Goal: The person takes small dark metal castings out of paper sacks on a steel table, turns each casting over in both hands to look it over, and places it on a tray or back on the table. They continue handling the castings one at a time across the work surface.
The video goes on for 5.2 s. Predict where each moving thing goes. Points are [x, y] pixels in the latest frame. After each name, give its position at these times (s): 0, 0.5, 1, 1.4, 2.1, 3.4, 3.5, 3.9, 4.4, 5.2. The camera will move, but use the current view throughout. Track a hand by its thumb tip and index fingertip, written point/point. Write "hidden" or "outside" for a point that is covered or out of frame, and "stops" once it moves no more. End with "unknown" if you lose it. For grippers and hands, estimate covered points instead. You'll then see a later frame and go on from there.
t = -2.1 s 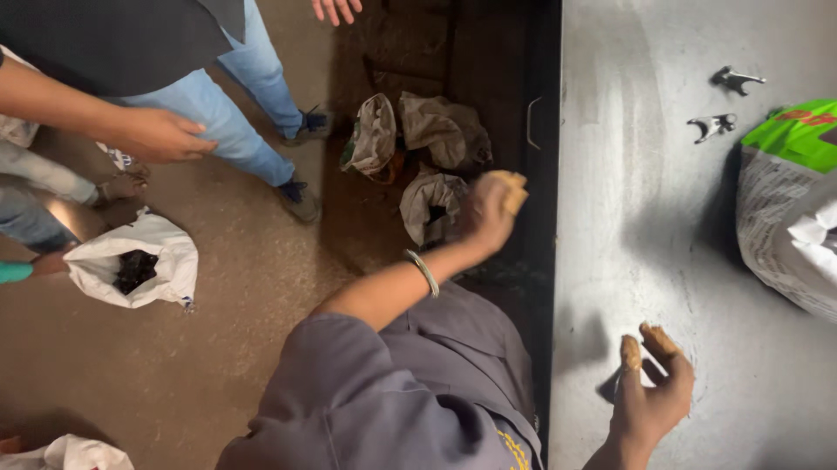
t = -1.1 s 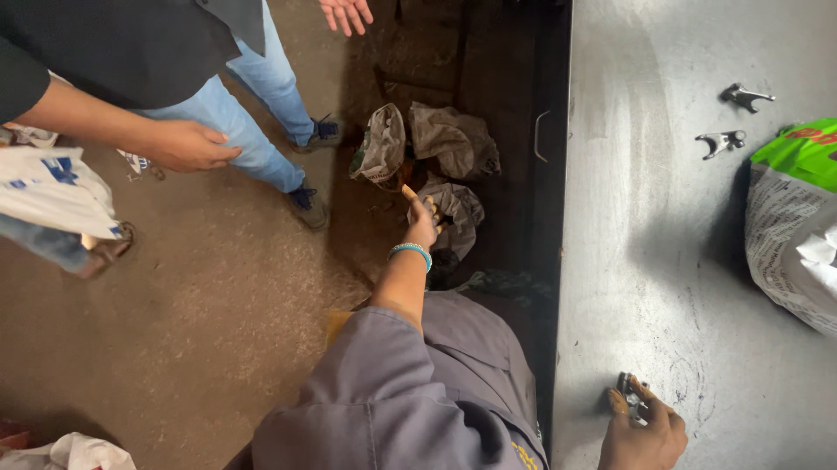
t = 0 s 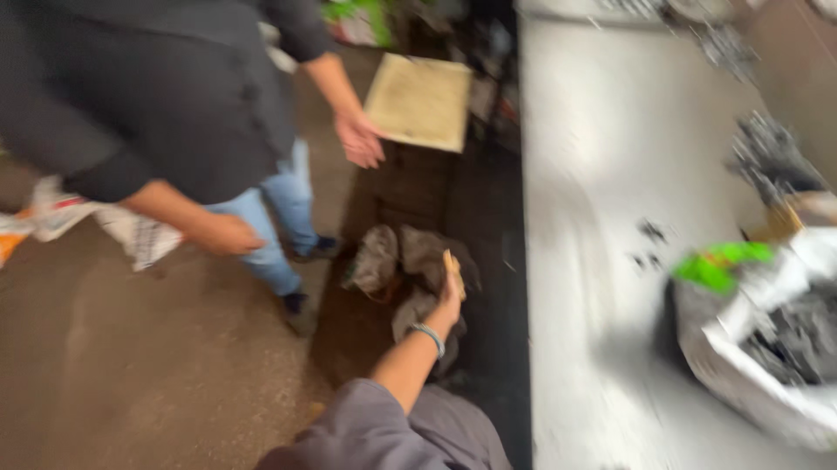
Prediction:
dark forked metal casting: [651, 232] [651, 232] [630, 258] [590, 376] outside hidden hidden hidden outside outside
dark forked metal casting: [646, 261] [646, 261] [620, 273] [574, 387] outside outside outside outside outside outside
left hand: [446, 240]/[467, 247] [642, 297]/[653, 226] [638, 277]/[655, 268] [589, 394]/[609, 384] outside outside outside outside outside outside
right hand: [586, 442]/[621, 428] outside outside outside outside outside outside outside outside outside

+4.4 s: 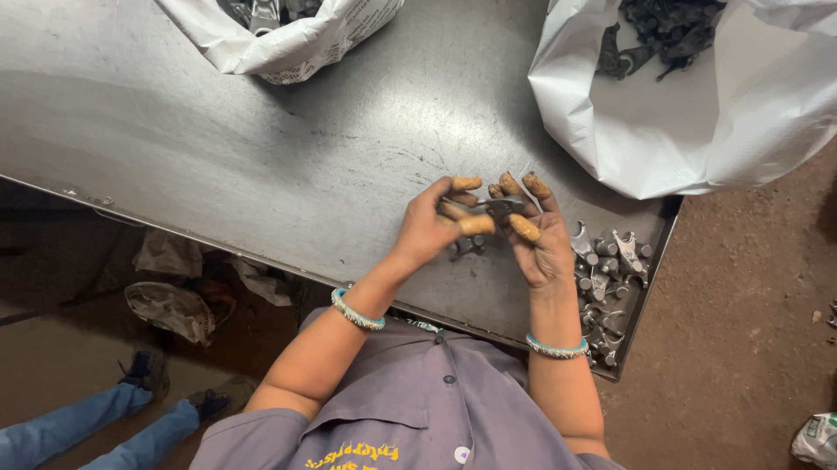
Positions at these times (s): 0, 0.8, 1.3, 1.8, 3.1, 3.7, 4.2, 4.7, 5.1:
dark forked metal casting: [498, 208] [499, 199] [517, 194] hidden hidden hidden hidden hidden hidden
dark forked metal casting: [468, 247] [468, 247] [468, 247] [468, 247] [481, 230] hidden hidden hidden hidden
dark forked metal casting: hidden hidden hidden hidden hidden [277, 106] [304, 106] [391, 231] [463, 198]
shiny forked metal casting: hidden hidden hidden hidden hidden [414, 175] [421, 179] [500, 210] [506, 216]
dark forked metal casting: hidden hidden hidden hidden hidden [388, 271] [388, 271] [404, 267] [452, 221]
left hand: [483, 225]/[471, 189] [472, 188]/[477, 194] [460, 195]/[463, 195] [440, 205]/[447, 191] [462, 220]/[464, 214] [306, 175]/[279, 143] [328, 113]/[302, 85] [411, 285]/[415, 221] [470, 220]/[464, 185]
right hand: [519, 219]/[528, 179] [510, 202]/[511, 193] [524, 188]/[534, 194] [497, 227]/[512, 190] [519, 226]/[497, 211] [689, 100]/[675, 97] [412, 195]/[436, 165] [526, 210]/[512, 188] [530, 216]/[519, 199]

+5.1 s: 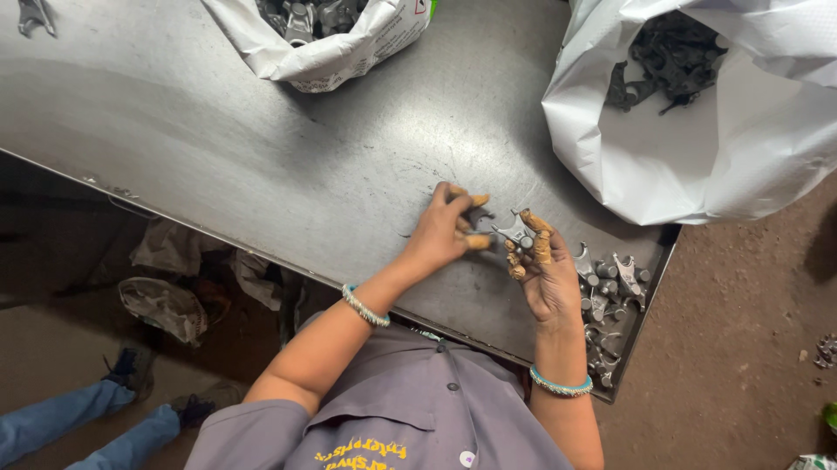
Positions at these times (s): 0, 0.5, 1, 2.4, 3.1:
shiny forked metal casting: [517, 234] [500, 240] [492, 244] hidden hidden
dark forked metal casting: [466, 235] [449, 235] [443, 234] hidden hidden
left hand: [481, 235]/[477, 201] [479, 246]/[477, 237] [466, 249]/[461, 232] [432, 151]/[546, 187] [475, 147]/[590, 188]
right hand: [541, 235]/[529, 219] [523, 240]/[505, 231] [492, 262]/[518, 234] [461, 213]/[464, 203] [457, 222]/[458, 212]

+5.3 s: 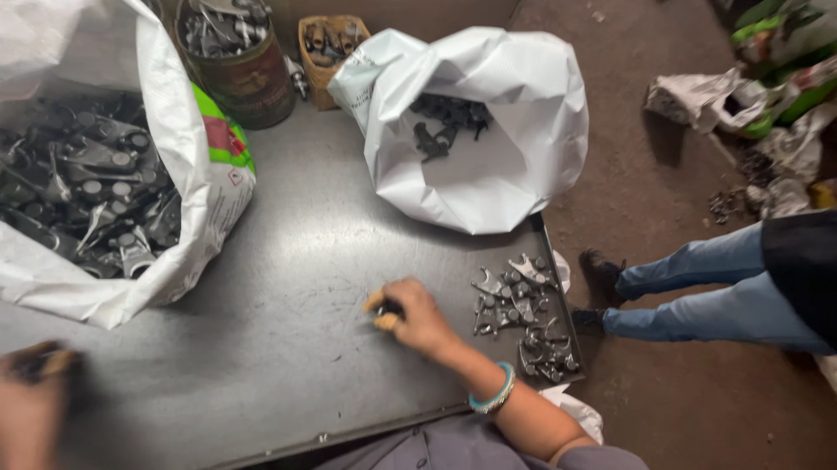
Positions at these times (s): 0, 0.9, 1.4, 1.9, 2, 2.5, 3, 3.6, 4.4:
dark forked metal casting: [390, 308] hidden hidden [414, 311] [411, 310] [428, 304] [416, 311] [404, 304] [438, 303]
dark forked metal casting: [39, 363] [381, 318] [384, 302] [387, 304] [382, 304] [384, 321] [377, 325] [368, 334] [368, 334]
dark forked metal casting: hidden hidden hidden hidden hidden hidden [233, 331] [233, 331] [267, 324]
grey forked metal casting: hidden hidden hidden hidden hidden hidden outside outside [175, 438]
left hand: [79, 355]/[49, 348] [411, 309]/[405, 299] [393, 313]/[396, 311] [383, 310]/[371, 295] [385, 308]/[374, 293] [405, 314]/[397, 292] [403, 320]/[396, 310] [92, 438]/outside [306, 349]/[274, 306]
right hand: [378, 322]/[374, 304] [434, 313]/[426, 279] [430, 311]/[421, 307] [441, 285]/[445, 251] [421, 321]/[411, 288] [450, 284]/[433, 279] [431, 303]/[423, 305] [397, 315]/[394, 296] [444, 288]/[424, 275]

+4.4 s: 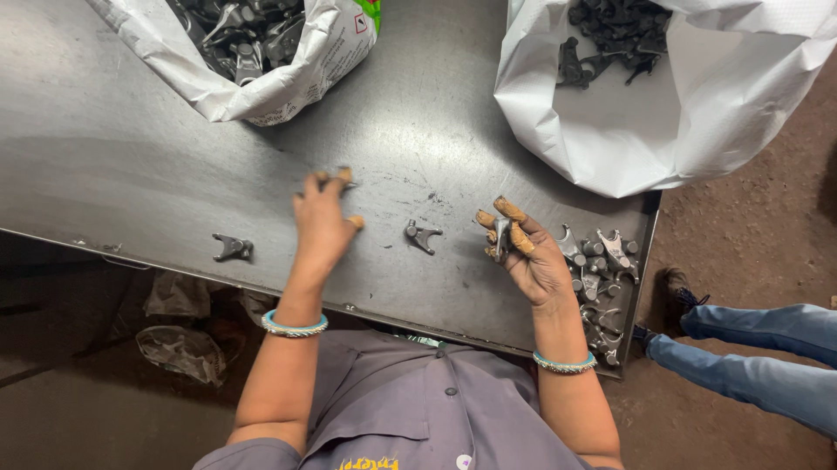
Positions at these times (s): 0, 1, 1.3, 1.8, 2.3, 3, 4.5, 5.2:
dark forked metal casting: [421, 236] [414, 238] [485, 214] [476, 214] [470, 233] hidden hidden hidden
dark forked metal casting: [336, 185] [429, 233] [454, 246] [454, 246] [454, 246] [454, 246] [458, 225] hidden
grey forked metal casting: [233, 247] [339, 235] [431, 229] [427, 226] [426, 231] [431, 231] hidden [463, 233]
left hand: [361, 226]/[348, 174] [364, 258]/[336, 205] [442, 241]/[430, 196] [455, 226]/[452, 214] [454, 227]/[453, 227] [431, 242]/[436, 212] [436, 213]/[447, 223] [415, 218]/[420, 201]
right hand: [515, 225]/[500, 205] [423, 227]/[415, 215] [490, 225]/[497, 199] [496, 225]/[496, 195] [486, 235]/[476, 220] [639, 420]/[631, 425] [475, 238]/[472, 228] [445, 242]/[472, 218]

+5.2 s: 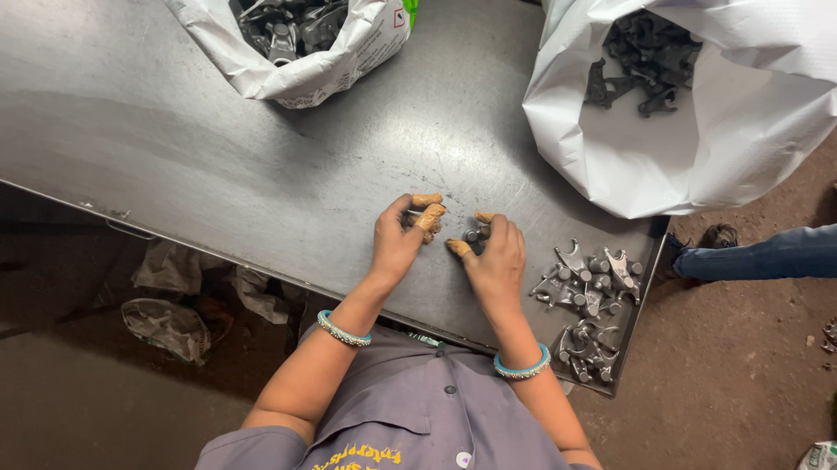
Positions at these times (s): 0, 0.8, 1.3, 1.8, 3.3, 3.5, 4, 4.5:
left hand: [428, 218]/[433, 202] [456, 243]/[459, 227] [450, 236]/[452, 227] [445, 223]/[450, 224] [423, 217]/[410, 195] [421, 213]/[412, 192] [497, 300]/[501, 255] [499, 303]/[496, 261]
right hand: [455, 244]/[484, 224] [498, 242]/[484, 235] [474, 265]/[482, 224] [480, 242]/[475, 229] [452, 218]/[454, 208] [451, 233]/[453, 217] [465, 203]/[440, 201] [372, 289]/[370, 276]

